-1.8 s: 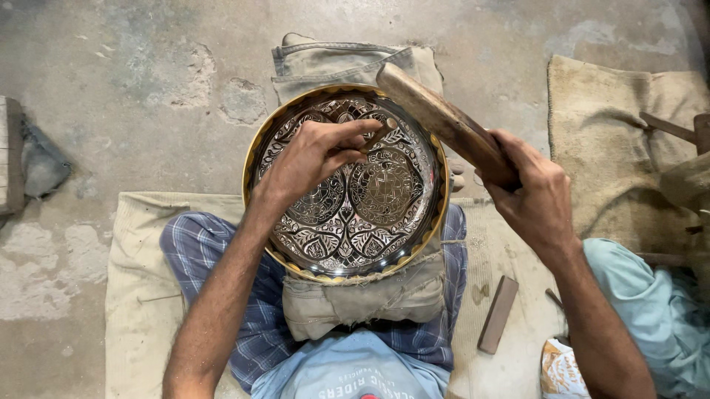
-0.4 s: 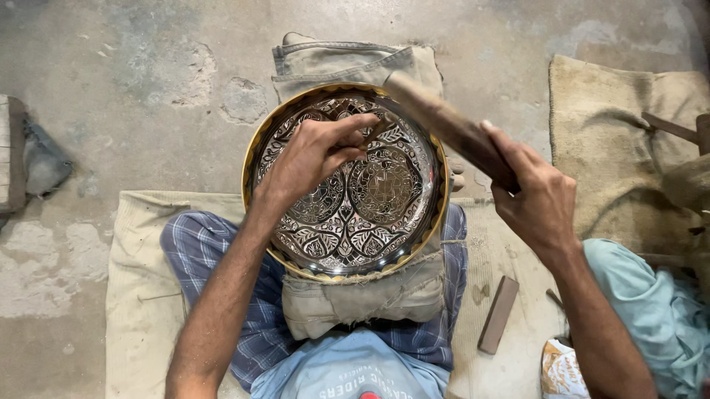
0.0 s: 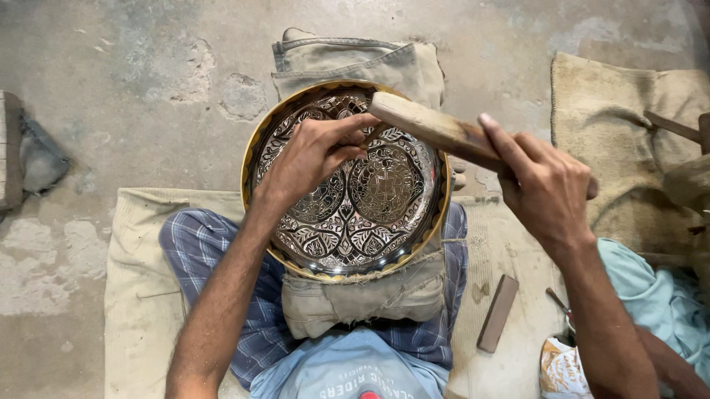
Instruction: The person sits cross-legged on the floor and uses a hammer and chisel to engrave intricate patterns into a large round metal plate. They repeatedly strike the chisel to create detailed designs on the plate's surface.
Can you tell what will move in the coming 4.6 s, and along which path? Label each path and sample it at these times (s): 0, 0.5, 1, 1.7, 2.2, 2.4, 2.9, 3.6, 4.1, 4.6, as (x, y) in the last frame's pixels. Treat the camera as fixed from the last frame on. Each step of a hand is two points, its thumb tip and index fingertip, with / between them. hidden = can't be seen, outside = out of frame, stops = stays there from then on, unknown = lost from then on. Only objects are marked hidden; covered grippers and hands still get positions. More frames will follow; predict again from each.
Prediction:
wooden mallet stick: (479, 144) (484, 137) (480, 109) (483, 129) (488, 115) (503, 91) (506, 89) (511, 87) (493, 88) (499, 126)
small metal chisel: (374, 134) (371, 128) (372, 129) (367, 126) (368, 126) (369, 126) (366, 124) stops
left hand: (364, 154)/(379, 119) (362, 152)/(373, 114) (363, 151)/(374, 115) (360, 148)/(369, 113) (359, 148)/(370, 112) (359, 148)/(370, 112) (358, 148)/(366, 112) stops
right hand: (495, 162)/(487, 125) (506, 158)/(492, 119) (501, 160)/(511, 107) (509, 151)/(491, 112) (522, 148)/(514, 100) (513, 152)/(525, 96) (504, 149)/(514, 99) (525, 131)/(536, 78) (517, 127)/(522, 72) (528, 142)/(498, 100)

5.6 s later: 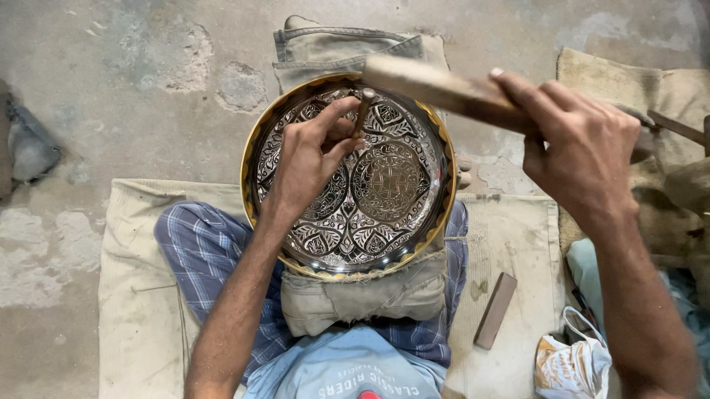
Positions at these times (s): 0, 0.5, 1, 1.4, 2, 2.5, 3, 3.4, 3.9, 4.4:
wooden mallet stick: (505, 107) (506, 97) (501, 109) (524, 72) (521, 65) (494, 73) (493, 76) (506, 96) (503, 96) (501, 82)
small metal chisel: (363, 114) (365, 114) (362, 116) (362, 115) (363, 115) (359, 114) (356, 116) (355, 115) (351, 117) (348, 115)
left hand: (361, 140)/(362, 104) (358, 140)/(363, 98) (359, 139)/(362, 104) (360, 142)/(358, 104) (359, 141)/(361, 100) (358, 138)/(358, 103) (357, 138)/(355, 106) (354, 137)/(355, 104) (353, 136)/(350, 104) (352, 139)/(345, 106)
right hand: (528, 123)/(506, 80) (540, 122)/(519, 71) (528, 128)/(499, 85) (513, 108)/(534, 56) (532, 105)/(538, 43) (528, 106)/(515, 46) (530, 104)/(515, 49) (538, 114)/(503, 62) (534, 108)/(487, 73) (523, 101)/(496, 77)

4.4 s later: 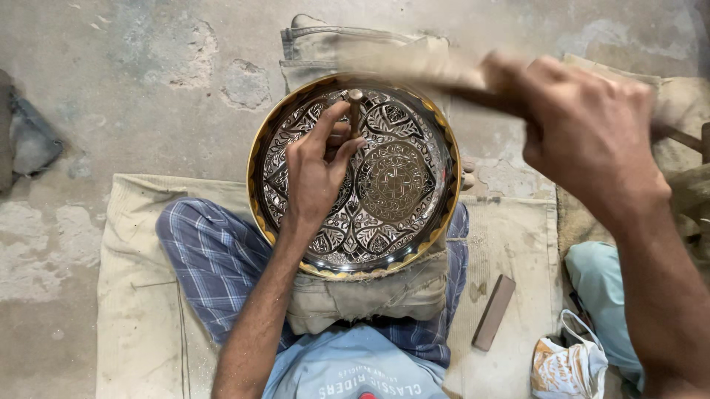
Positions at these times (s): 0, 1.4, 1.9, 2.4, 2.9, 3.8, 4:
wooden mallet stick: (510, 89) (516, 91) (509, 84) (501, 71) (509, 81) stops
small metal chisel: (355, 116) (350, 120) (343, 120) stops
left hand: (358, 141)/(353, 107) (357, 140)/(347, 109) (353, 141)/(338, 112) stops
right hand: (532, 109)/(505, 83) (543, 99)/(494, 69) (535, 99)/(479, 68) (535, 81)/(494, 40) (524, 79)/(475, 59) (538, 80)/(483, 59) (523, 80)/(475, 59)

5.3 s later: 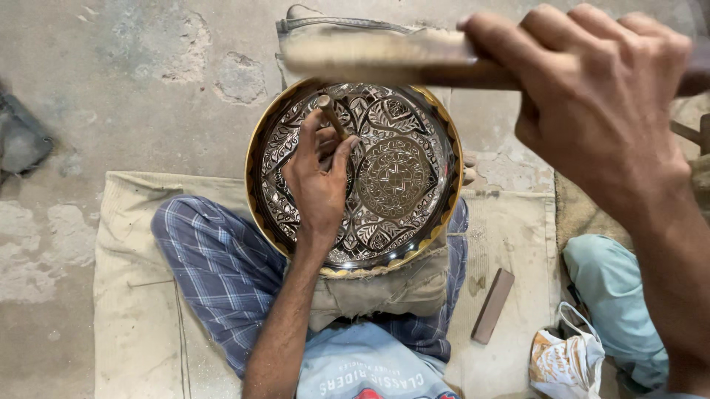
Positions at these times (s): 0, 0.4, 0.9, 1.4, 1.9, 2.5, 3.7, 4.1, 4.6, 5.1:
wooden mallet stick: (505, 61) (517, 89) (509, 70) (508, 82) (487, 56) (493, 67) (506, 85) (432, 51) (474, 93) (501, 188)
small metal chisel: (336, 122) (337, 124) (336, 122) (335, 125) (337, 125) (333, 125) (333, 127) (333, 124) (313, 136) (202, 140)
left hand: (353, 139)/(329, 107) (352, 141)/(331, 111) (349, 139)/(330, 109) (352, 140)/(327, 112) (349, 141)/(330, 110) (353, 140)/(329, 113) (351, 140)/(324, 113) (353, 139)/(327, 113) (335, 145)/(310, 122) (227, 128)/(216, 129)
right hand: (529, 62)/(488, 35) (532, 86)/(482, 66) (539, 78)/(497, 46) (534, 84)/(486, 60) (544, 79)/(498, 45) (524, 82)/(474, 42) (509, 83)/(466, 69) (500, 82)/(455, 31) (509, 106)/(471, 68) (468, 221)/(483, 200)

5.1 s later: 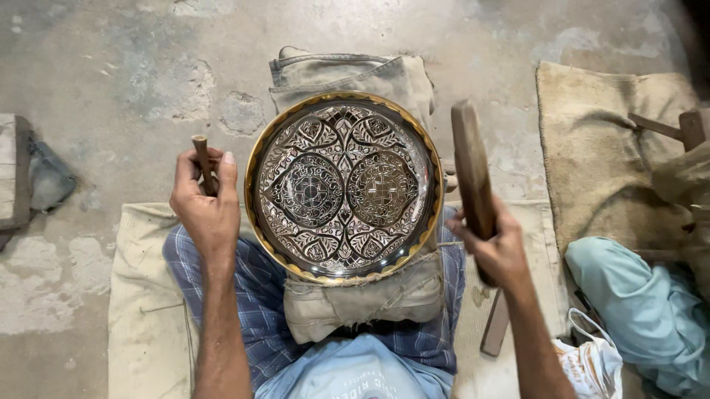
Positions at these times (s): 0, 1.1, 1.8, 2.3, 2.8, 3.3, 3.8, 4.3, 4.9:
round engraved metal plate with gold rim: (344, 188) (344, 188) (344, 188) (355, 201) (371, 228) (377, 226) (397, 227) stops
wooden mallet stick: (477, 191) (414, 232) (414, 183) (468, 181) (457, 233) (445, 252) (476, 187) (478, 208) (489, 123)
small metal chisel: (205, 166) (245, 217) (263, 239) (265, 232) (281, 283) (270, 279) (287, 276) (278, 270) (276, 269)
thin frayed rope: (377, 279) (377, 279) (358, 252) (363, 276) (374, 294) (368, 274) (379, 258) (378, 252) (375, 253)
left hand: (225, 155)/(217, 157) (260, 213)/(263, 217) (282, 233)/(274, 229) (281, 233)/(275, 222) (305, 280)/(305, 274) (294, 287)/(295, 272) (304, 284)/(303, 270) (292, 274)/(294, 258) (286, 274)/(288, 260)
right hand: (450, 224)/(463, 204) (421, 258)/(422, 231) (419, 211)/(430, 186) (435, 217)/(449, 188) (441, 274)/(445, 234) (439, 280)/(435, 247) (462, 221)/(465, 187) (472, 231)/(482, 212) (479, 156)/(489, 142)

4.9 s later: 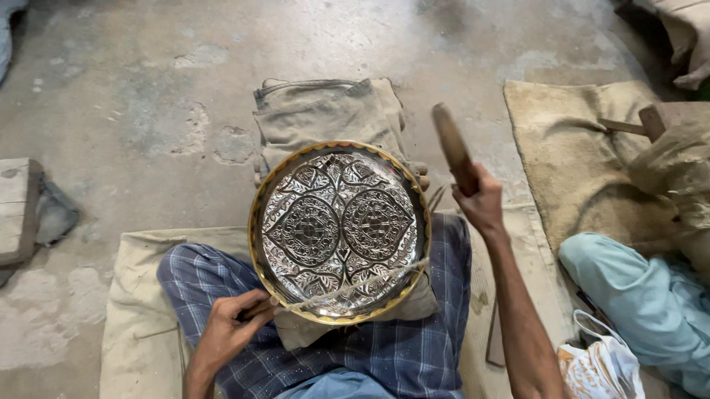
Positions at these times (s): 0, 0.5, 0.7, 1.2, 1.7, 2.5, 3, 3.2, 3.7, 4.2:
round engraved metal plate with gold rim: (339, 232) (339, 232) (339, 232) (338, 246) (345, 264) (347, 257) stops
wooden mallet stick: (457, 155) (459, 262) (428, 299) (444, 235) (458, 252) (460, 210) (485, 276) (494, 284) (501, 289) (491, 262)
small metal chisel: (257, 309) (229, 246) (223, 250) (246, 255) (259, 269) (248, 278) (253, 283) (251, 280) (318, 203) (364, 197)
thin frayed rope: (355, 287) (321, 277) (326, 281) (343, 252) (353, 285) (357, 262) (362, 268) (362, 273) (348, 275) (348, 275)
left hand: (267, 315)/(270, 299) (242, 246)/(232, 232) (247, 240)/(230, 225) (262, 250)/(263, 247) (270, 267)/(272, 262) (272, 275)/(272, 274) (272, 281)/(270, 275) (274, 282)/(267, 269) (326, 203)/(320, 190) (363, 217)/(365, 183)
right hand: (453, 186)/(461, 173) (441, 303)/(437, 268) (422, 341)/(427, 293) (421, 264)/(430, 232) (437, 285)/(442, 257) (461, 231)/(465, 207) (467, 285)/(471, 274) (472, 294)/(475, 286) (453, 297)/(465, 293) (467, 295)/(479, 278)

